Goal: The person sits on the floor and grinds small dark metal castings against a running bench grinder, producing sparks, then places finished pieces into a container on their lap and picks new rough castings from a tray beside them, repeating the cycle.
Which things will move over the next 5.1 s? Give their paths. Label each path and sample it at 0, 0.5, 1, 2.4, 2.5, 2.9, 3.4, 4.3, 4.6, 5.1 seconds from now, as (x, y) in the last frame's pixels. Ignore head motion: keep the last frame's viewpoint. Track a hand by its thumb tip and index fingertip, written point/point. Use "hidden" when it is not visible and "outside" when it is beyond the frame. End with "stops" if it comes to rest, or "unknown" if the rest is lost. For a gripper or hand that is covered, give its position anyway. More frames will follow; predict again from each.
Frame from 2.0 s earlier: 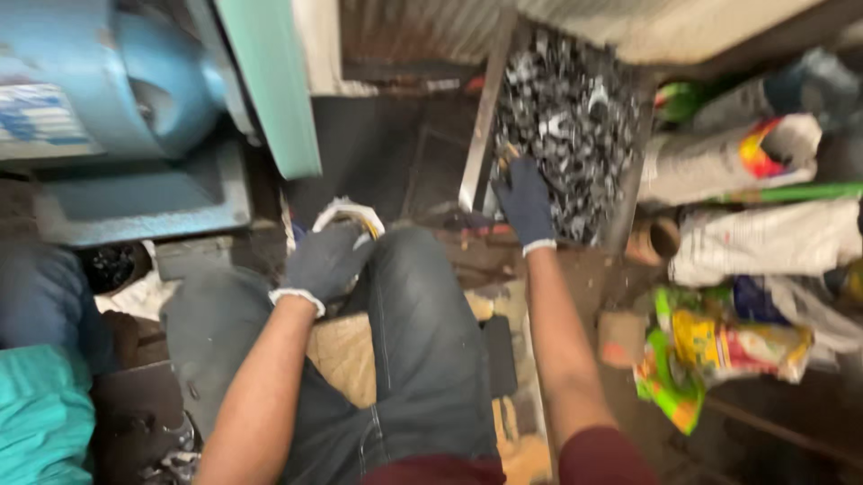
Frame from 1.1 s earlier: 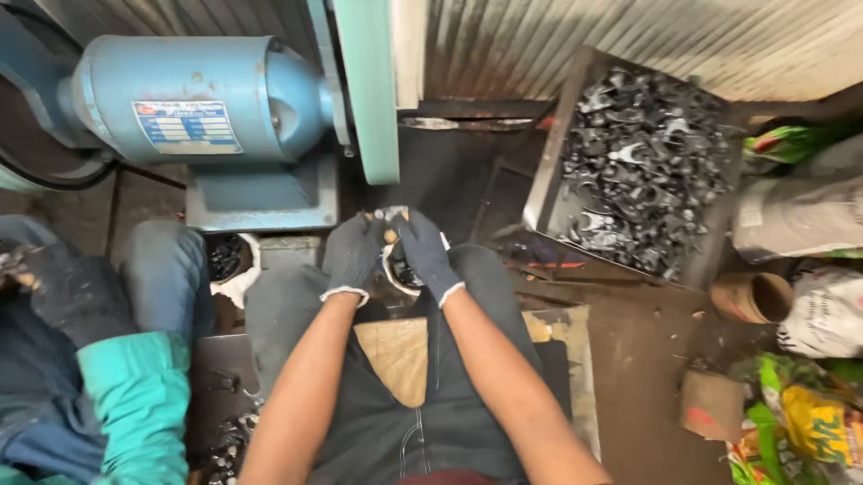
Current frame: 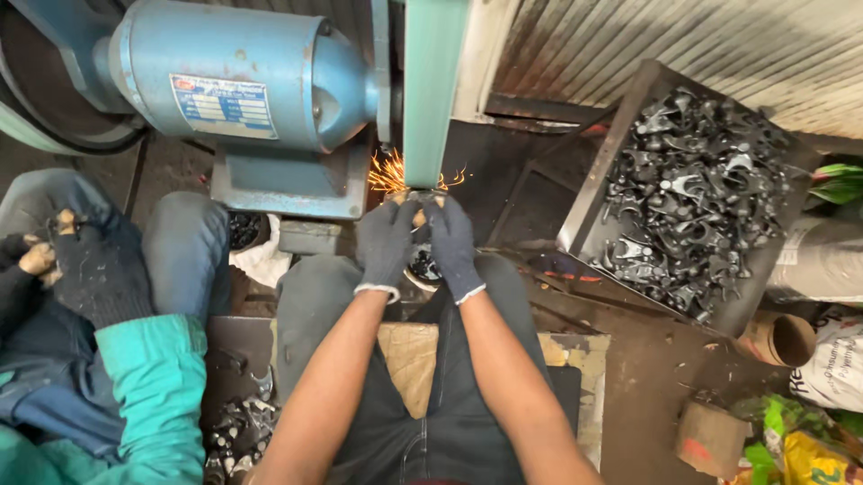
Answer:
dark forked metal casting: (419, 197) (447, 219) (424, 200) (440, 218) (439, 220) (415, 200) (422, 213) (450, 194) (448, 205) (440, 247)
left hand: (414, 199)/(406, 209) (442, 224)/(423, 228) (414, 201)/(416, 203) (422, 231)/(416, 219) (417, 230)/(413, 212) (402, 203)/(398, 214) (420, 217)/(408, 222) (443, 204)/(439, 216) (435, 213)/(430, 211) (436, 241)/(441, 240)
right hand: (431, 205)/(426, 196) (453, 226)/(451, 211) (432, 202)/(429, 201) (435, 235)/(438, 216) (436, 235)/(439, 219) (429, 210)/(424, 213) (436, 217)/(432, 216) (460, 196)/(453, 194) (444, 221)/(458, 200) (439, 269)/(435, 227)

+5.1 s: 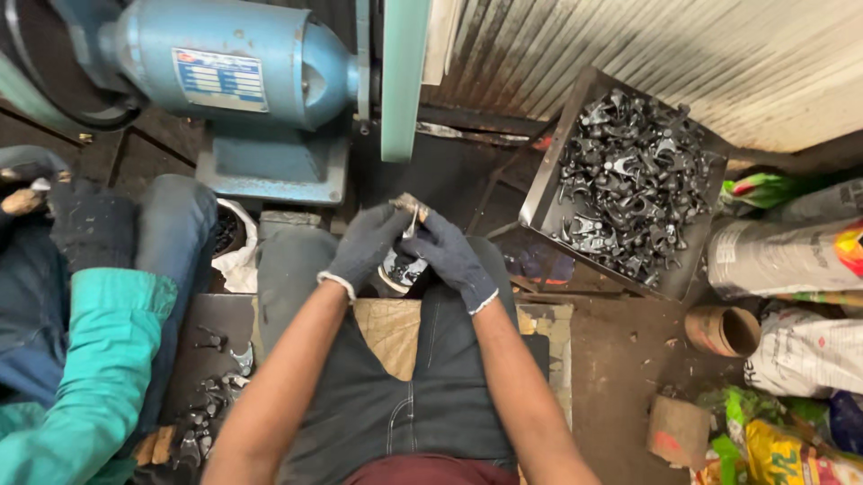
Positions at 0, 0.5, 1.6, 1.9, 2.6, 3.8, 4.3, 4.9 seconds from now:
dark forked metal casting: (410, 222) (395, 197) (407, 207) (397, 190) (420, 180) hidden hidden hidden
dark forked metal casting: hidden hidden hidden hidden hidden (429, 221) (418, 206) (387, 190)
left hand: (407, 213)/(411, 217) (390, 196)/(391, 197) (396, 202)/(396, 213) (387, 196)/(395, 198) (411, 197)/(409, 198) (418, 229)/(427, 233) (407, 218)/(403, 194) (374, 186)/(374, 195)
right hand: (410, 243)/(405, 205) (392, 200)/(387, 207) (400, 225)/(392, 197) (388, 193)/(384, 188) (423, 177)/(428, 161) (439, 224)/(448, 198) (424, 219)/(418, 214) (390, 197)/(386, 201)

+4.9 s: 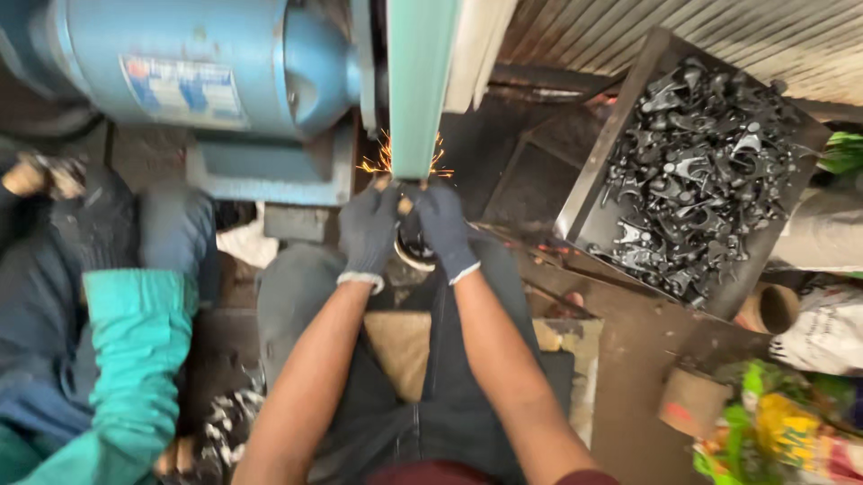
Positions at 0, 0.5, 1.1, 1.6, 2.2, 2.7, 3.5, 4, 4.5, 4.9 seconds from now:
dark forked metal casting: (406, 186) (429, 197) (449, 200) (419, 181) (426, 180) (421, 196) (399, 184) (422, 187) (440, 181) (424, 233)
left hand: (391, 188)/(391, 194) (418, 201)/(404, 208) (441, 211)/(419, 217) (405, 185)/(406, 191) (422, 186)/(417, 186) (417, 208)/(408, 195) (394, 193)/(388, 195) (414, 194)/(402, 205) (427, 191)/(416, 198) (420, 231)/(418, 228)
right hand: (409, 192)/(405, 194) (432, 205)/(427, 191) (457, 206)/(458, 193) (423, 186)/(419, 178) (435, 189)/(430, 191) (426, 205)/(438, 205) (414, 193)/(408, 188) (435, 193)/(430, 196) (450, 192)/(445, 181) (422, 252)/(418, 212)

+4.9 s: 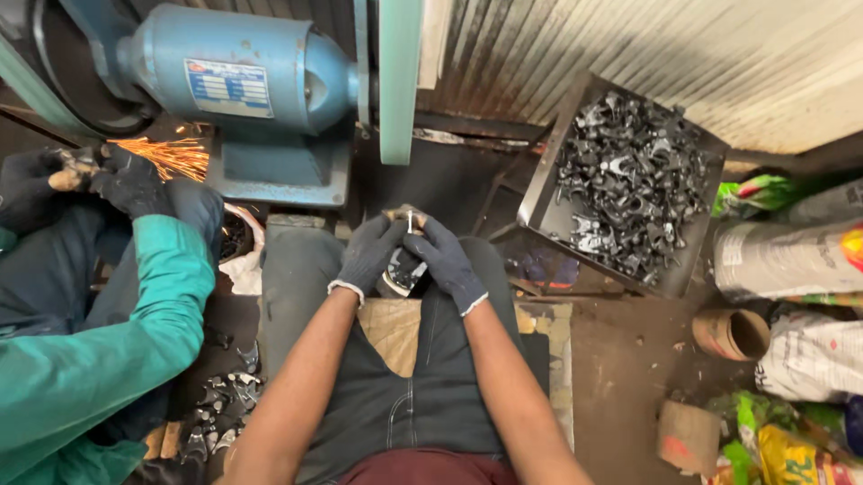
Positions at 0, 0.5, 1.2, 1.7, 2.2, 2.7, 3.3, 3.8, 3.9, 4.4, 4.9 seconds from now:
dark forked metal casting: (409, 222) (397, 197) (400, 188) (407, 210) (407, 204) (400, 192) (418, 201) (427, 198) hidden hidden hidden
left hand: (405, 219)/(403, 222) (388, 201)/(391, 211) (391, 191)/(394, 198) (397, 206)/(395, 214) (397, 197)/(401, 212) (391, 192)/(398, 199) (402, 204)/(399, 215) (406, 212)/(399, 213) (412, 224)/(403, 217) (438, 246)/(428, 241) (431, 253)/(421, 257)
right hand: (407, 236)/(403, 206) (389, 210)/(383, 197) (395, 203)/(388, 186) (403, 229)/(397, 200) (402, 221)/(393, 196) (398, 196)/(389, 190) (421, 198)/(425, 180) (445, 198)/(446, 187) (488, 207)/(492, 194) (565, 219)/(573, 208) (562, 221)/(578, 217)

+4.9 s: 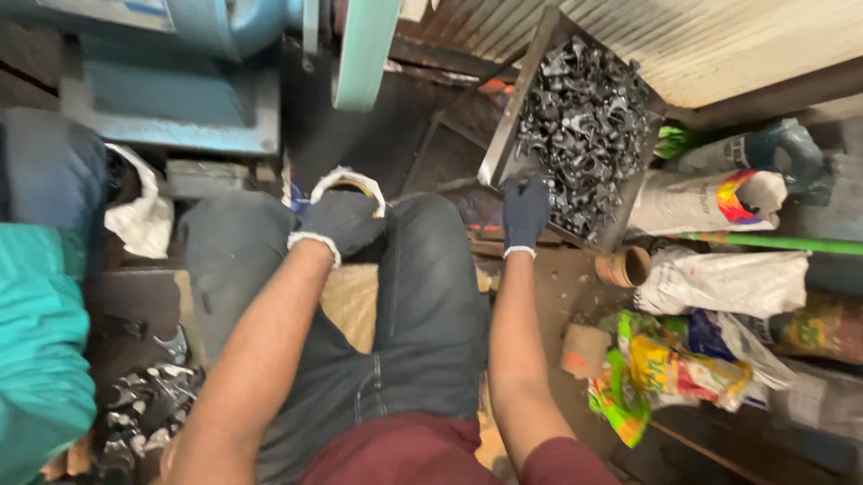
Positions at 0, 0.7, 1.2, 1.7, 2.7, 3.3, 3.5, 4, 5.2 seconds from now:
dark forked metal casting: (523, 175) (393, 186) (365, 148) (339, 140) (392, 137) (345, 135) (338, 138) (355, 128) (350, 138)
left hand: (383, 213)/(370, 215) (388, 205)/(391, 180) (357, 162)/(336, 151) (326, 145)/(319, 164) (374, 145)/(354, 159) (335, 130)/(333, 140) (329, 136)/(325, 149) (353, 141)/(344, 142) (346, 142)/(336, 150)
right hand: (514, 176)/(529, 173) (403, 192)/(416, 170) (374, 160)/(366, 156) (346, 143)/(342, 140) (389, 147)/(389, 134) (351, 138)/(346, 140) (345, 147)/(341, 148) (362, 144)/(357, 142) (366, 140)/(359, 141)

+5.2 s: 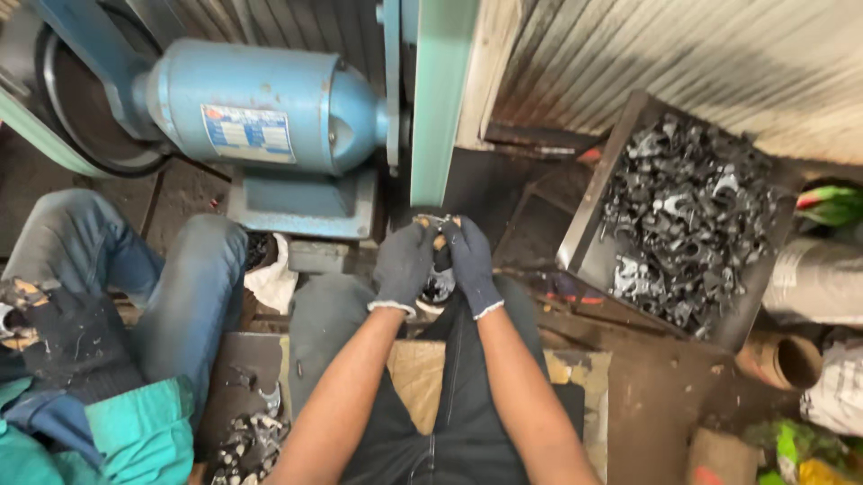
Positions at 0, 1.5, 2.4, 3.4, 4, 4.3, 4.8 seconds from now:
left hand: (431, 227)/(423, 233) (419, 231)/(419, 235) (424, 228)/(420, 234) (433, 233)/(427, 242) (433, 247)/(425, 249) (467, 284)/(452, 278) (469, 287)/(469, 277)
right hand: (449, 225)/(444, 224) (421, 224)/(415, 217) (425, 254)/(424, 222) (451, 228)/(457, 207) (524, 240)/(533, 228) (609, 272)/(646, 261) (578, 240)/(608, 224)

